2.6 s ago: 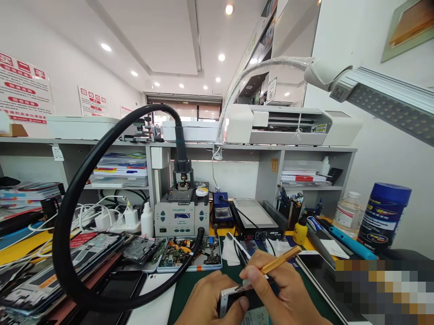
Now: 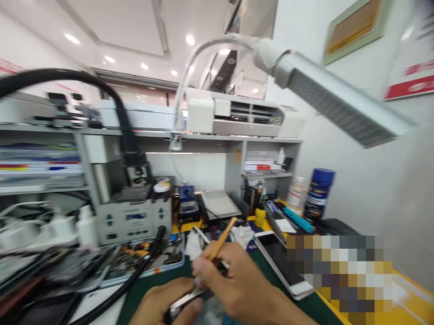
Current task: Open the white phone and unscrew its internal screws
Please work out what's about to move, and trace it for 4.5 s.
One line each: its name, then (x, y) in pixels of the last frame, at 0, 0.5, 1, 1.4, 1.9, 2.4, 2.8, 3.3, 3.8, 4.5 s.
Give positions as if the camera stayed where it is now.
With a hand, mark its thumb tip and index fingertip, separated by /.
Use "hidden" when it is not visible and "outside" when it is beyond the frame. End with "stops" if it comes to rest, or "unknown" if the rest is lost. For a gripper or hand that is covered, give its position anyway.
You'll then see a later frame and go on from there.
white phone: hidden (192, 309) (194, 305) (196, 302) stops
gold-handled pry knife: (218, 246) (218, 246) (219, 243) (218, 241) (219, 240) (218, 236) (220, 236) (220, 234) (223, 238) (224, 236)
right hand: (193, 263)/(197, 283) (192, 261)/(194, 279) (192, 257)/(197, 280) (194, 251)/(200, 272) (192, 257)/(199, 275) (191, 254)/(200, 272) (193, 253)/(203, 272) (195, 250)/(205, 268) (195, 256)/(204, 274) (198, 254)/(206, 273)

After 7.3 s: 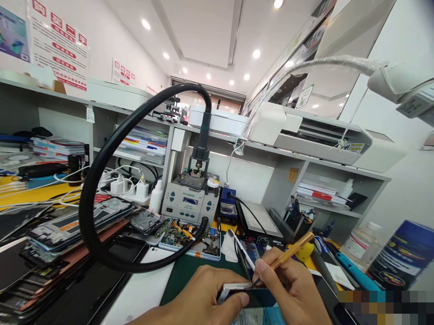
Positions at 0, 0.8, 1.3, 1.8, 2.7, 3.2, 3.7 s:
left hand: (249, 297)/(252, 309) (248, 298)/(254, 302) (248, 297)/(254, 304) (246, 296)/(252, 297) (248, 296)/(251, 308) stops

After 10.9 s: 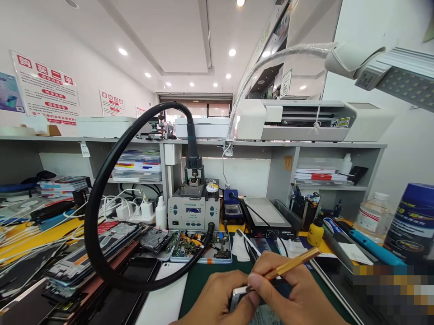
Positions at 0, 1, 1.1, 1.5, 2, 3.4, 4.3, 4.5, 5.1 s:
gold-handled pry knife: (286, 267) (287, 264) (287, 263) (289, 260) (290, 258) (287, 258) (284, 264) (285, 264) (287, 260)
left hand: (261, 295)/(262, 306) (257, 298)/(265, 294) (256, 299)/(264, 291) (257, 297)/(264, 291) (257, 297)/(263, 294) (255, 299)/(263, 294) (260, 296)/(259, 316) (259, 298)/(261, 314) (257, 297)/(262, 307)
right hand: (251, 273)/(257, 294) (257, 269)/(263, 292) (256, 267)/(263, 290) (259, 265)/(265, 288) (260, 262)/(265, 284) (256, 263)/(261, 284) (250, 272)/(253, 287) (251, 274)/(254, 290) (255, 266)/(259, 289)

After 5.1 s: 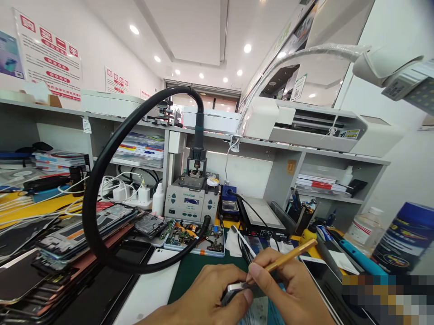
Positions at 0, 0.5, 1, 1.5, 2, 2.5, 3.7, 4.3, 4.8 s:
left hand: (250, 291)/(253, 301) (249, 294)/(259, 291) (247, 290)/(256, 292) (253, 291)/(257, 305) (251, 292)/(246, 308) (250, 289)/(256, 302) (251, 292)/(245, 307) (247, 292)/(253, 299) (247, 293)/(254, 293)

